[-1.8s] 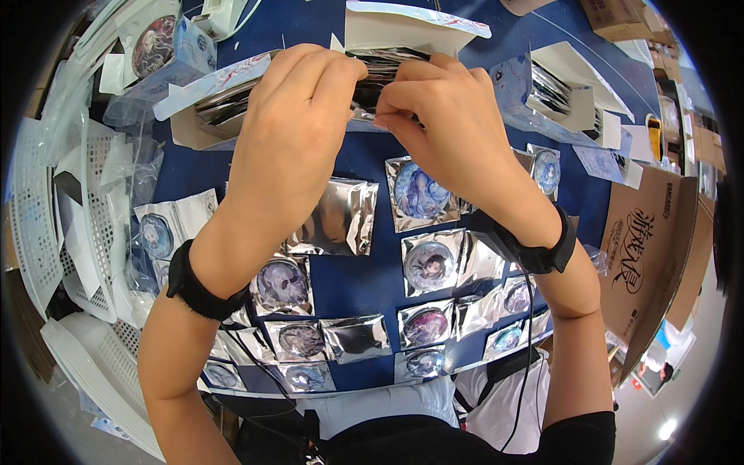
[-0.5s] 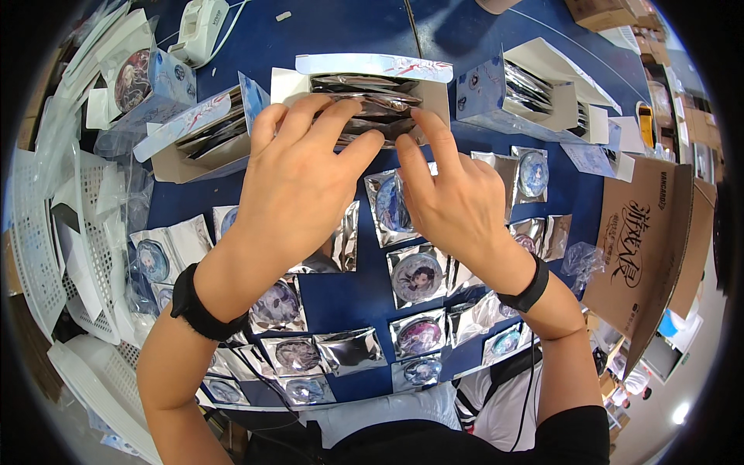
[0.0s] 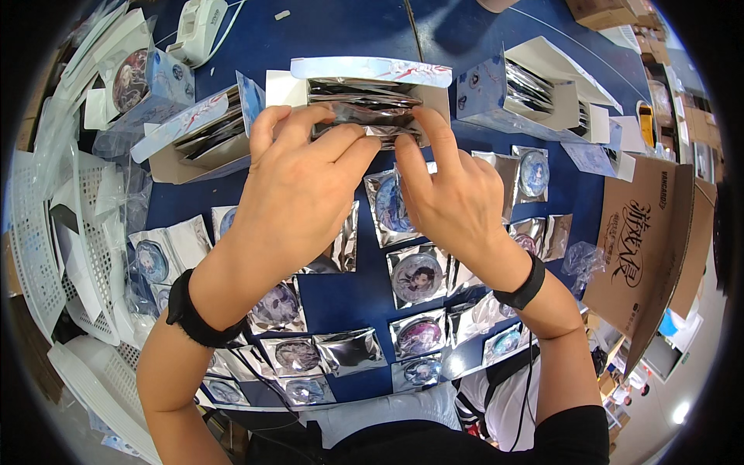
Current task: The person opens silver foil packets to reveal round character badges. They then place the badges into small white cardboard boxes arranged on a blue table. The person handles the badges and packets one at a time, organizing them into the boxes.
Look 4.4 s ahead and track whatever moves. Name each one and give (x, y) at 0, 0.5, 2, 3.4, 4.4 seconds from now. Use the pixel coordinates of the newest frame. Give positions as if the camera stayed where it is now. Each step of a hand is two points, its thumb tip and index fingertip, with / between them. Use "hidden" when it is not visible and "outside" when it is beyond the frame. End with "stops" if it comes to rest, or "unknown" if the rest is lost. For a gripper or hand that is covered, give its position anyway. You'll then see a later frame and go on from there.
silver foil packet: hidden hidden hidden (425, 218) (385, 341)
left hand: (344, 175)/(371, 141) (342, 179)/(370, 142) (339, 179)/(362, 136) (329, 184)/(340, 141) (354, 381)/(340, 311)
right hand: (419, 164)/(412, 141) (404, 158)/(407, 112) (398, 149)/(392, 97) (427, 137)/(404, 121) (451, 299)/(411, 321)

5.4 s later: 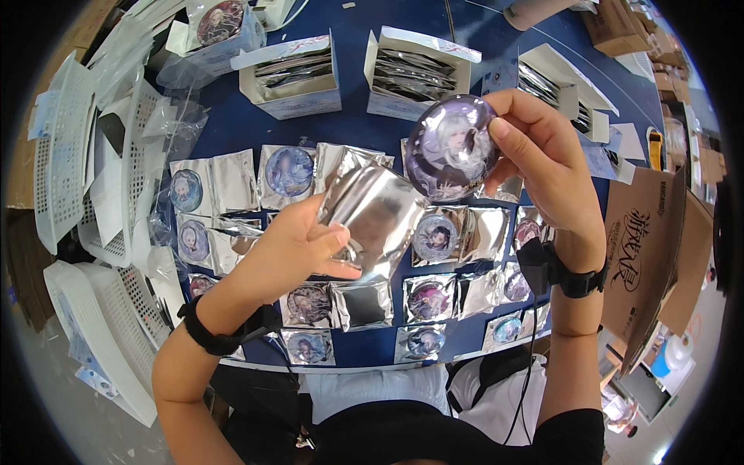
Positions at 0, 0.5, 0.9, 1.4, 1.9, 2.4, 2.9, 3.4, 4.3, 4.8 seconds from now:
open white and blue cardboard box of foil packets: (416, 78) (416, 78) (416, 78) (421, 73) (419, 72) (406, 71) (406, 71) (406, 71) (420, 68) (416, 60)
silver foil packet: (372, 219) (388, 180) (411, 185) (430, 159) (431, 155) (420, 94) (419, 52) (420, 56) (422, 67) (421, 58)
round purple character badge: (453, 146) (385, 184) hidden hidden hidden (414, 113) (424, 47) (423, 57) (425, 76) (426, 67)
left hand: (350, 230)/(356, 206) (384, 201)/(390, 183) (376, 179)/(387, 169) (386, 151)/(388, 140) (388, 153)/(390, 140) (403, 134)/(401, 120) (426, 96)/(414, 74) (408, 117)/(387, 64) (398, 127)/(398, 98) (407, 133)/(418, 107)
right hand: (487, 123)/(466, 122) (428, 158)/(429, 148) (432, 106)/(425, 93) (440, 116)/(427, 110) (482, 74)/(443, 74) (474, 80)/(464, 61) (437, 54)/(429, 8) (433, 52)/(416, 29) (423, 113)/(473, 47) (438, 103)/(442, 51)

